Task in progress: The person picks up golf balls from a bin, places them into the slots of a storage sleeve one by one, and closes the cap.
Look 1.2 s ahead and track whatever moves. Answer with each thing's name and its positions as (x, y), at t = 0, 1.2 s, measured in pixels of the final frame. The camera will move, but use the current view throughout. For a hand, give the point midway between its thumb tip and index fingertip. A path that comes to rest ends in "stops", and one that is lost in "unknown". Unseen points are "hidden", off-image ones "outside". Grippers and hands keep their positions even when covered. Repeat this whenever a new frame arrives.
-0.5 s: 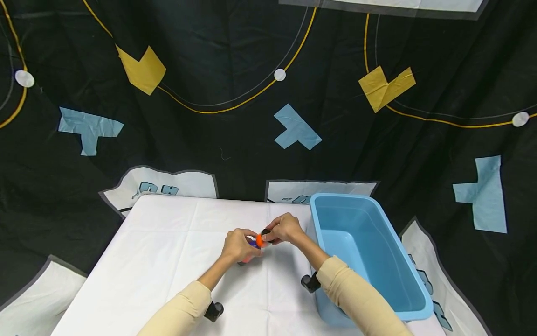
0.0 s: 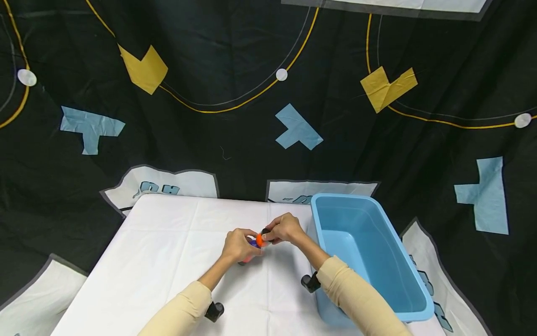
right hand: (265, 234) (275, 227)

